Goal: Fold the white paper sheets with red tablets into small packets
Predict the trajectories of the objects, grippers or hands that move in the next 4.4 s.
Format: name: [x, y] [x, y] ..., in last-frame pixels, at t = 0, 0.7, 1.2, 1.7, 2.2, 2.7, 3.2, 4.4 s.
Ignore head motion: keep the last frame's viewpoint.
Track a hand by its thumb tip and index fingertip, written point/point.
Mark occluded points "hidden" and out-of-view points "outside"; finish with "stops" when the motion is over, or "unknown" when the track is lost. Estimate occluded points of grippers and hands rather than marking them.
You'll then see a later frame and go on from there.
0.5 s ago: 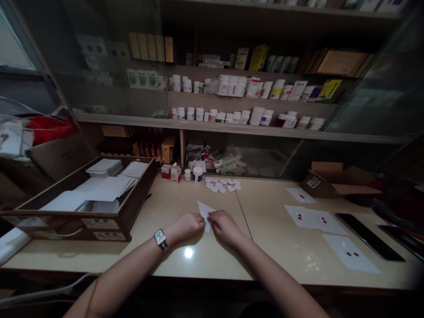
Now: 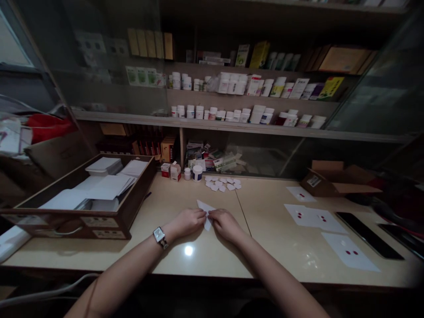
left hand: [205, 224]/[205, 222] [205, 224]/[202, 226] [202, 215]/[201, 217] [199, 213]/[201, 207] [201, 218]/[208, 213] [200, 221]/[207, 215] [200, 222]/[207, 215] [202, 216]/[203, 216]
right hand: [214, 221]/[206, 219] [216, 225]/[207, 220] [209, 215]/[208, 219] [208, 214]/[209, 216] [208, 213]/[209, 216] [210, 214]/[208, 212] [207, 223]/[209, 224] [209, 215]/[209, 206]

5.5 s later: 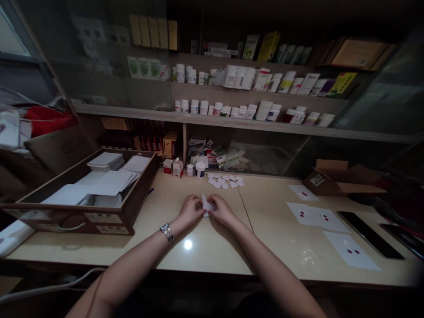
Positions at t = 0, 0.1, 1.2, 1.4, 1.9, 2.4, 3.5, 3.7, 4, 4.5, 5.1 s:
white paper sheet: [206, 205] [206, 206] [208, 208] [207, 208] [207, 213] [206, 214] [205, 211] [205, 212] [205, 213] [206, 211] [208, 213]

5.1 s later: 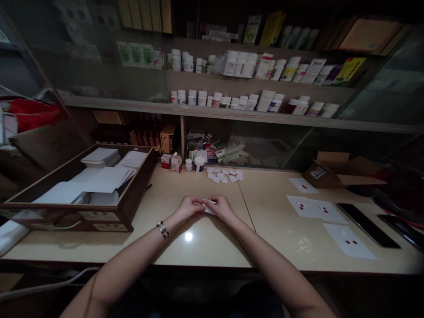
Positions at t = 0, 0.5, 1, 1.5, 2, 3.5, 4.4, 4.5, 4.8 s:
white paper sheet: [208, 208] [208, 207] [209, 208] [212, 213] [210, 212] [210, 206] [206, 197] [206, 195] [205, 194]
left hand: [208, 209]/[206, 205] [206, 209]/[206, 205] [205, 210]/[203, 205] [206, 213]/[205, 209] [204, 214]/[203, 211] [206, 205]/[202, 206] [201, 200]/[201, 191] [202, 199]/[201, 193] [204, 198]/[202, 200]

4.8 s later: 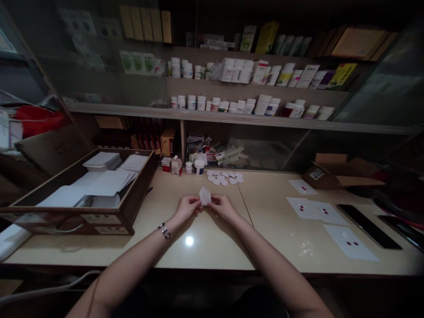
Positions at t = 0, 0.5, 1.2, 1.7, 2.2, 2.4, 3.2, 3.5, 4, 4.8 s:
white paper sheet: [205, 196] [205, 199] [203, 204] [203, 197] [203, 197] [202, 197] [203, 199] [203, 200] [205, 202] [206, 206]
left hand: [204, 201]/[203, 203] [200, 201]/[201, 193] [199, 208]/[201, 206] [206, 203]/[204, 205] [207, 203]/[205, 201] [207, 202]/[204, 201] [207, 205]/[204, 202] [206, 205]/[204, 203] [206, 203]/[205, 204] [207, 205]/[203, 206]

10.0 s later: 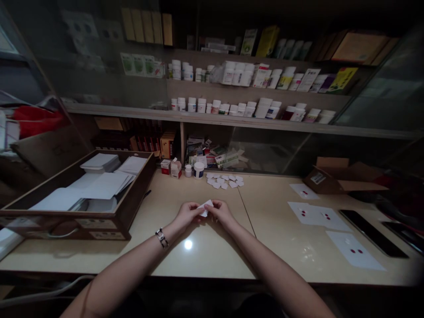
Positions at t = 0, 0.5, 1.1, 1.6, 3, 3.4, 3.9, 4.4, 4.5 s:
white paper sheet: [207, 208] [205, 210] [203, 211] [202, 213] [203, 211] [204, 213] stops

